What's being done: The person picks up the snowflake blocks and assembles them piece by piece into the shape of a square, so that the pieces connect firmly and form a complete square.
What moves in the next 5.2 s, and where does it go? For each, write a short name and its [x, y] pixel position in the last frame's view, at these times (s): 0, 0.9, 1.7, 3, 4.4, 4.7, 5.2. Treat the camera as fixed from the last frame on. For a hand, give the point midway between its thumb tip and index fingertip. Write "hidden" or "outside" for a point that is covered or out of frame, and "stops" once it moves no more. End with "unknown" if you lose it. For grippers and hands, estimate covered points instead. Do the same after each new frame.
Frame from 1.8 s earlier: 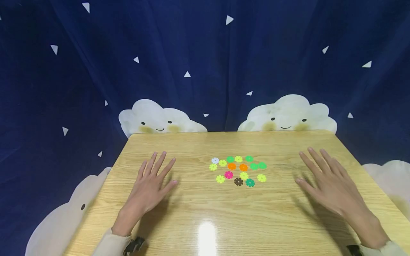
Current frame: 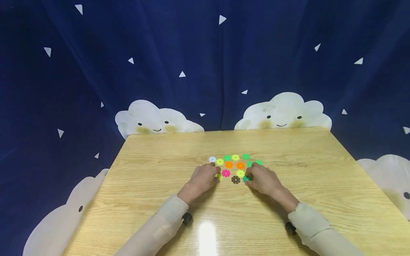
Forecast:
yellow snowflake block: [220, 177] [217, 178] [214, 177] [222, 184] [224, 187] [222, 190] [218, 192]
teal snowflake block: [246, 179] [247, 180] [245, 188] [232, 183] [231, 187] [230, 189] [227, 192]
left hand: [221, 178] [218, 181] [217, 181] [223, 185] [226, 189] [225, 190] [231, 192]
right hand: [247, 180] [248, 180] [246, 193] [234, 186] [237, 184] [234, 189] [231, 194]

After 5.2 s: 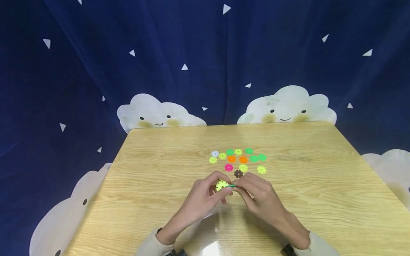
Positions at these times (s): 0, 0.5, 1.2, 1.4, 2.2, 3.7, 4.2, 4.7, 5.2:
yellow snowflake block: [262, 170] [262, 170] [262, 170] [262, 170] [261, 169] [243, 178] [244, 182] [242, 184] [242, 186]
right hand: [235, 189] [237, 181] [263, 164] [263, 166] [261, 170] [246, 179] [247, 182] [245, 185] [244, 187]

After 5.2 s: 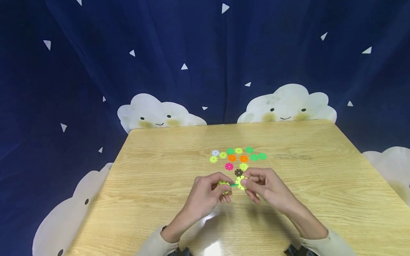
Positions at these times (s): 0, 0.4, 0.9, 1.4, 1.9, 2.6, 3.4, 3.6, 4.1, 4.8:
yellow snowflake block: [224, 186] [225, 184] [226, 187] [219, 189] [218, 188] stops
teal snowflake block: [234, 186] [235, 182] [236, 185] [229, 185] [222, 185] stops
yellow snowflake block: [242, 183] [241, 180] [242, 182] [237, 186] [235, 185] stops
brown snowflake block: [239, 172] [239, 172] [239, 172] [239, 172] [239, 172] [239, 172] [239, 172] [239, 172] [241, 175] [241, 181]
right hand: [244, 185] [243, 183] [245, 186] [240, 189] [243, 178] [244, 165] [239, 173] [239, 173] [240, 174] [241, 179]

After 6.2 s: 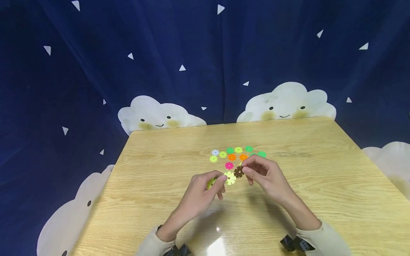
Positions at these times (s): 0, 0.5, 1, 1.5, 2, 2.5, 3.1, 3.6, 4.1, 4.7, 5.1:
yellow snowflake block: [211, 184] [209, 184] [211, 188] [214, 192] [217, 196] [216, 203] [215, 203] [213, 203] stops
yellow snowflake block: [230, 178] [228, 178] [228, 177] [229, 178] [228, 183] [228, 189] [226, 190] stops
brown snowflake block: [239, 171] [236, 174] [234, 174] [235, 174] [233, 177] [233, 180] [232, 178] [230, 179] stops
right hand: [244, 169] [242, 172] [239, 175] [239, 174] [238, 177] [237, 180] [250, 157] [250, 160] [246, 165] [243, 167] [244, 169]

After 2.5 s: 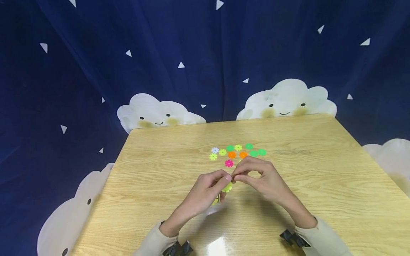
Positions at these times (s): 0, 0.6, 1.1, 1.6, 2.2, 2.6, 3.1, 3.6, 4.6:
yellow snowflake block: [241, 162] [241, 162] [241, 162] [241, 162] [240, 164] [241, 167] [239, 172] [235, 178] [235, 167]
right hand: [236, 178] [250, 154] [250, 157] [246, 162] [243, 164] [244, 167] [243, 171] [238, 177] [241, 164]

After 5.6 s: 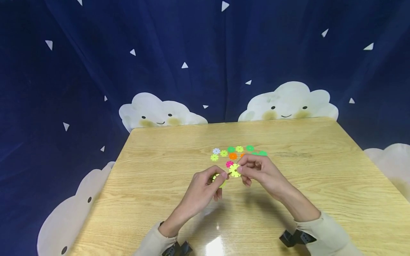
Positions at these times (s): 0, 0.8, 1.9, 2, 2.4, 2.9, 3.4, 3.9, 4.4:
yellow snowflake block: hidden hidden [222, 202] [226, 206] [225, 211] [222, 212] stops
teal snowflake block: hidden hidden [225, 194] [228, 197] [225, 202] stops
yellow snowflake block: [218, 181] [218, 181] [230, 185] [229, 187] [225, 191] [223, 192] stops
brown snowflake block: [229, 174] [229, 175] [232, 176] [230, 177] [225, 181] [223, 182] stops
yellow snowflake block: [235, 171] [235, 171] [233, 167] [232, 168] [226, 172] stops
right hand: [239, 171] [238, 172] [236, 166] [234, 167] [228, 171] [236, 155] [260, 143] [266, 146] [263, 151]

